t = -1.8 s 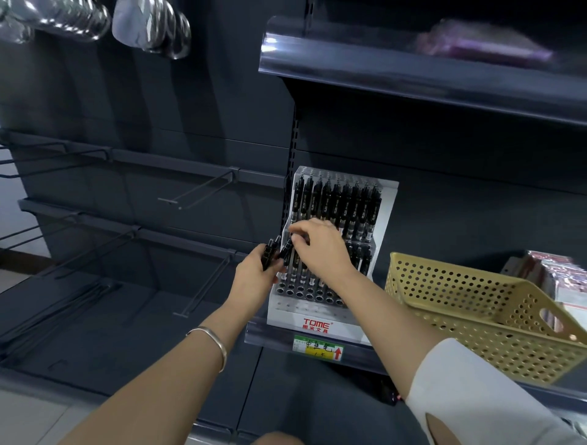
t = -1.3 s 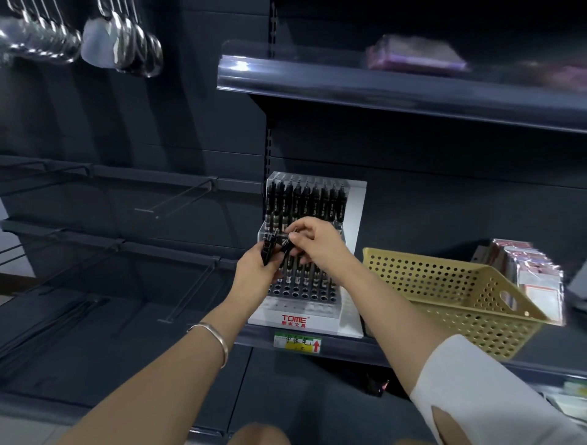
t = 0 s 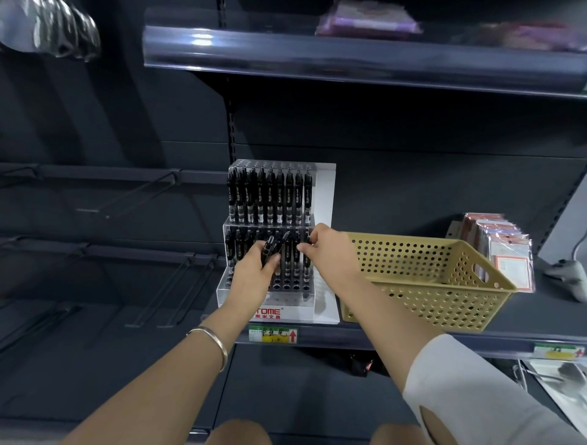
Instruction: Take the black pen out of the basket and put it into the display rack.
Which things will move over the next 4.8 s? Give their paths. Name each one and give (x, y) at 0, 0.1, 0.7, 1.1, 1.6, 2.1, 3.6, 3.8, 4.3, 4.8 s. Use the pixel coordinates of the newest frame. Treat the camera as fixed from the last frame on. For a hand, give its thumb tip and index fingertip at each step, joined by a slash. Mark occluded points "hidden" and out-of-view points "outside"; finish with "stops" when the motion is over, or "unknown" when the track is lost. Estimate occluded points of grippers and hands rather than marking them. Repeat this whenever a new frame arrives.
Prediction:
black pen: hidden hidden (290, 250) (292, 248) (306, 241) (297, 256) hidden hidden hidden hidden
left hand: (277, 248)/(261, 233) (277, 251)/(263, 236) (287, 259)/(279, 250) (292, 252)/(277, 237) (280, 253)/(271, 252) (276, 258)/(269, 258) (285, 260)/(280, 256) (280, 255)/(283, 259) (268, 251)/(270, 238) (263, 264)/(272, 255)
right hand: (300, 240)/(313, 239) (301, 240)/(314, 243) (292, 225)/(296, 238) (291, 236)/(293, 227) (306, 218)/(301, 211) (292, 238)/(293, 233) (285, 225)/(293, 235) (283, 230)/(282, 233) (290, 216)/(290, 220) (282, 215)/(288, 222)

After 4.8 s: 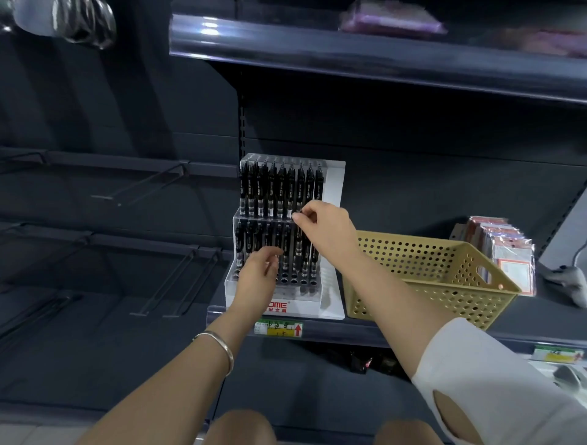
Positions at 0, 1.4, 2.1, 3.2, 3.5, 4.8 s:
bunch of black pens: hidden hidden hidden (415, 315) (412, 319) (429, 256)
black pen: (299, 242) (314, 252) hidden hidden hidden hidden
black pen: hidden hidden hidden (473, 272) (463, 274) (443, 241)
left hand: (272, 257)/(281, 249) (287, 268)/(291, 250) (380, 272)/(387, 262) (408, 315)/(407, 302) (403, 320)/(393, 304) (422, 259)/(414, 252)
right hand: (295, 209)/(300, 217) (314, 225)/(313, 222) (422, 283)/(414, 275) (478, 302)/(463, 289) (473, 306)/(460, 306) (475, 266)/(464, 248)

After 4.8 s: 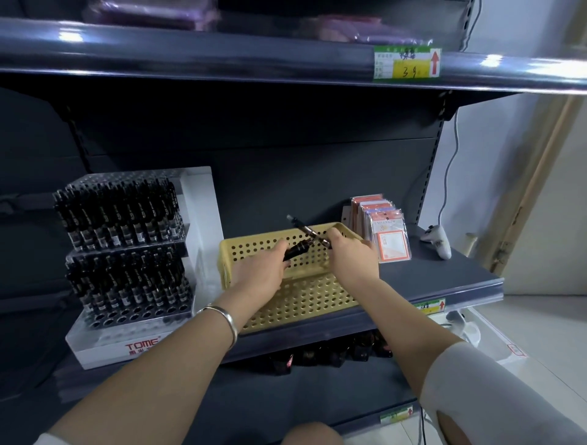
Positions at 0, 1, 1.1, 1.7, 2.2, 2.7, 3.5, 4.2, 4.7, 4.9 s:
bunch of black pens: (294, 250) (165, 238) (146, 241) (56, 259) (32, 267) outside (73, 261) (91, 264) stops
black pen: (309, 231) (192, 264) (171, 267) (122, 268) (124, 277) (74, 280) (128, 276) (134, 287) hidden hidden
left hand: (287, 255)/(281, 249) (191, 246)/(183, 251) (173, 250)/(165, 257) (69, 261)/(79, 278) (45, 271)/(53, 274) outside/(5, 279) (82, 264)/(89, 260) (93, 266)/(102, 258) (104, 271)/(111, 275) (101, 271)/(109, 273)
right hand: (339, 250)/(328, 234) (196, 266)/(197, 272) (193, 247)/(187, 254) (127, 230)/(126, 238) (116, 239)/(124, 248) (73, 241)/(76, 247) (112, 241)/(125, 246) (118, 260)/(134, 261) (97, 246)/(103, 236) (96, 239)/(95, 243)

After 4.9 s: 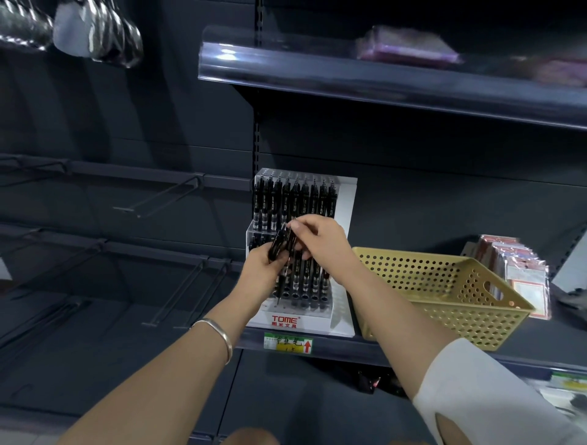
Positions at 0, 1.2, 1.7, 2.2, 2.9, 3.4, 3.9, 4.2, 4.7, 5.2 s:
bunch of black pens: (278, 245) (260, 241) (266, 248) hidden hidden hidden hidden hidden hidden hidden
black pen: (291, 244) (288, 264) (288, 267) hidden hidden hidden hidden hidden hidden hidden
black pen: hidden hidden hidden (265, 252) (274, 263) (287, 265) hidden hidden hidden hidden
left hand: (285, 250)/(292, 253) (262, 242)/(261, 244) (265, 252)/(270, 256) (258, 251)/(269, 250) (253, 268)/(261, 265) (279, 262)/(275, 259) (277, 261)/(270, 269) (279, 262)/(270, 272) (292, 255)/(301, 238) (296, 256)/(308, 236)
right hand: (293, 224)/(287, 226) (287, 239)/(289, 242) (286, 242)/(290, 241) (262, 236)/(260, 226) (275, 243)/(277, 236) (288, 243)/(289, 239) (307, 241)/(306, 236) (311, 245)/(315, 247) (330, 249)/(324, 248) (342, 245)/(334, 236)

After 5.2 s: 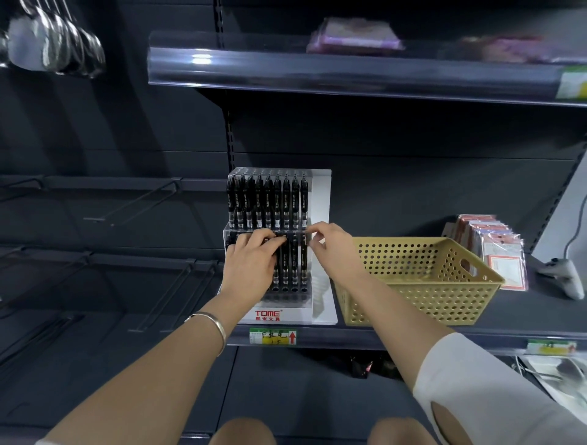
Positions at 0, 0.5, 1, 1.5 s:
left hand: (270, 250)/(282, 230) (332, 275)/(339, 269) (371, 278)/(375, 268) (372, 273)/(370, 270)
right hand: (315, 236)/(308, 228) (358, 262)/(348, 258) (393, 299)/(390, 286) (400, 279)/(394, 278)

